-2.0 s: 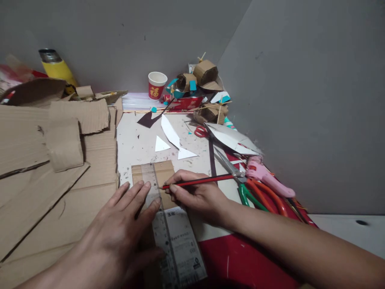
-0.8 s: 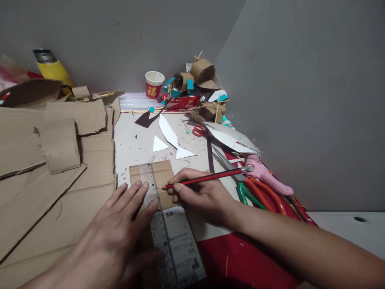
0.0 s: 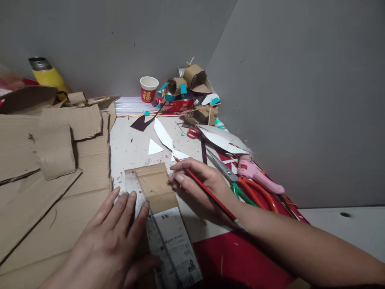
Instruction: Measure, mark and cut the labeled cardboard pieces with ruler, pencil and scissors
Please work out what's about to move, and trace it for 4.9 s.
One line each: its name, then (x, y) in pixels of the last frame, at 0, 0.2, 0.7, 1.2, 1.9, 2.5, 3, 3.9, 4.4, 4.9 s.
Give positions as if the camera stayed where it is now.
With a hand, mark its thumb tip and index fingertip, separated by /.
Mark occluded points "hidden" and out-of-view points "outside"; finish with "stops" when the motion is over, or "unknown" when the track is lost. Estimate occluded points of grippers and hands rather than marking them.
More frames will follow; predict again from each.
red and black pencil: (209, 194) (208, 195) (214, 177) (213, 175) (212, 175) (213, 176) (208, 159) (208, 170) (208, 172) (210, 180)
clear plastic ruler: (150, 226) (149, 227) (168, 218) stops
left hand: (152, 253)/(149, 207) (153, 250)/(146, 205) (168, 231)/(165, 193) (164, 227)/(171, 193) (165, 235)/(165, 189) (163, 235)/(164, 186) (162, 230)/(165, 189) (158, 233)/(166, 199) stops
right hand: (176, 174)/(173, 171) (174, 182)/(172, 175) (181, 160)/(178, 160) (181, 159)/(177, 159) (180, 160)/(176, 160) (180, 161)/(176, 159) (178, 164)/(175, 174) (182, 184)/(182, 184) (181, 185)/(181, 187) (182, 186)/(181, 190)

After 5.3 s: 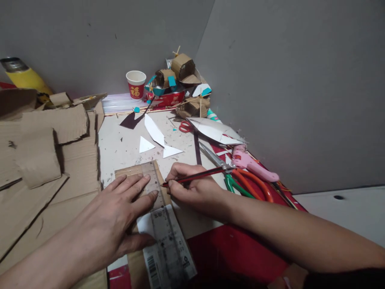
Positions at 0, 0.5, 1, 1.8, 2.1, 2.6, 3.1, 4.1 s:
red and black pencil: (200, 175) (215, 164) (207, 171) (204, 173) (204, 182) (193, 208) (194, 206) (197, 200)
clear plastic ruler: (162, 217) (161, 218) (126, 231) (118, 230) (117, 230) (116, 232) (116, 233) (117, 237)
left hand: (150, 236)/(158, 198) (149, 242)/(161, 199) (121, 259)/(132, 208) (112, 252)/(126, 208) (113, 257)/(126, 208) (112, 257)/(126, 209) (112, 257)/(126, 209) (116, 261)/(127, 212)
right hand: (173, 183)/(173, 189) (175, 172)/(175, 172) (169, 168)/(162, 168) (166, 170)/(159, 173) (164, 177)/(156, 176) (159, 194)/(145, 191) (159, 194)/(143, 191) (155, 193)/(147, 187)

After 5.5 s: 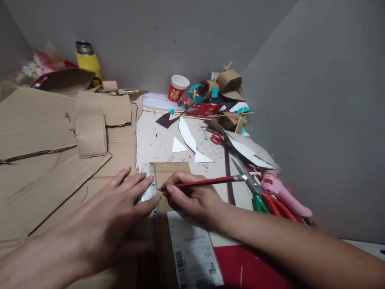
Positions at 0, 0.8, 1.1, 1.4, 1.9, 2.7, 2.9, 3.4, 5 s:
red and black pencil: (203, 182) (201, 179) (244, 166) (317, 209) (278, 220) (257, 231) (274, 237) (251, 222) (235, 213)
clear plastic ruler: (149, 220) (149, 219) (149, 219) (148, 221) (151, 221) (156, 221) (176, 205) (190, 200) (183, 202)
left hand: (144, 239)/(161, 200) (144, 238)/(161, 201) (145, 233)/(164, 193) (148, 192)/(155, 152) (147, 178)/(150, 174) (165, 186)/(164, 184) (164, 156)/(158, 156) (153, 183)/(142, 191) (157, 240)/(163, 225)
right hand: (168, 188)/(170, 196) (167, 188)/(172, 195) (191, 166)/(182, 171) (227, 183)/(206, 188) (217, 192)/(203, 197) (209, 201)/(199, 200) (218, 201)/(207, 197) (222, 210)/(213, 190) (212, 200)/(203, 187)

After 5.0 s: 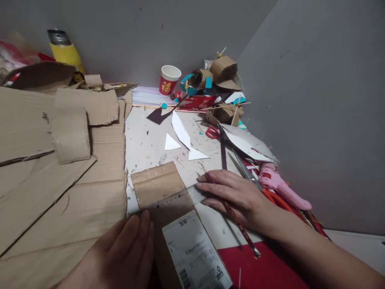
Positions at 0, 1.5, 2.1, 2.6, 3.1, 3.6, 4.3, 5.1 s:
left hand: (145, 254)/(154, 233) (151, 258)/(157, 231) (151, 253)/(158, 228) (155, 257)/(158, 230) (154, 254)/(159, 229) (156, 263)/(162, 229) (153, 260)/(161, 228) (150, 257)/(159, 230)

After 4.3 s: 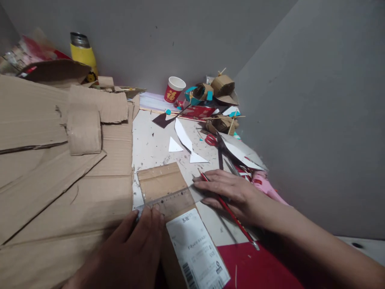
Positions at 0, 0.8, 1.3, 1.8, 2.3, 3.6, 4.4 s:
red and black pencil: (227, 209) (229, 211) (228, 212) (261, 197) (187, 182) (172, 170) (197, 166)
clear plastic ruler: (177, 204) (176, 203) (177, 204) (171, 205) (165, 214) (140, 209) (172, 205)
right hand: (205, 198)/(193, 185) (206, 200)/(194, 188) (205, 198)/(193, 187) (197, 202)/(174, 203) (155, 198)/(161, 206) (150, 193)/(163, 198) (173, 185)/(183, 192)

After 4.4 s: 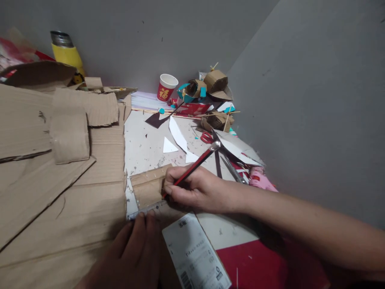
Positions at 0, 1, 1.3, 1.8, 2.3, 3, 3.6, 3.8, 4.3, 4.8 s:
red and black pencil: (191, 169) (206, 173) (217, 170) (250, 170) (235, 206) (201, 177) (219, 182) (232, 230) (212, 284) outside
clear plastic ruler: (168, 210) (170, 207) (170, 207) (172, 206) (172, 219) (173, 245) (173, 245) (173, 245) outside outside
cardboard piece with white shipping label: (175, 224) (175, 224) (175, 224) (175, 224) (175, 224) (172, 244) (161, 257) (156, 245) (157, 246) (157, 261)
right hand: (167, 191)/(178, 198) (176, 188)/(181, 197) (185, 183)/(192, 193) (201, 175)/(201, 186) (199, 186)/(190, 180) (175, 180)/(177, 175) (185, 179)/(179, 170) (202, 227)/(189, 193) outside outside

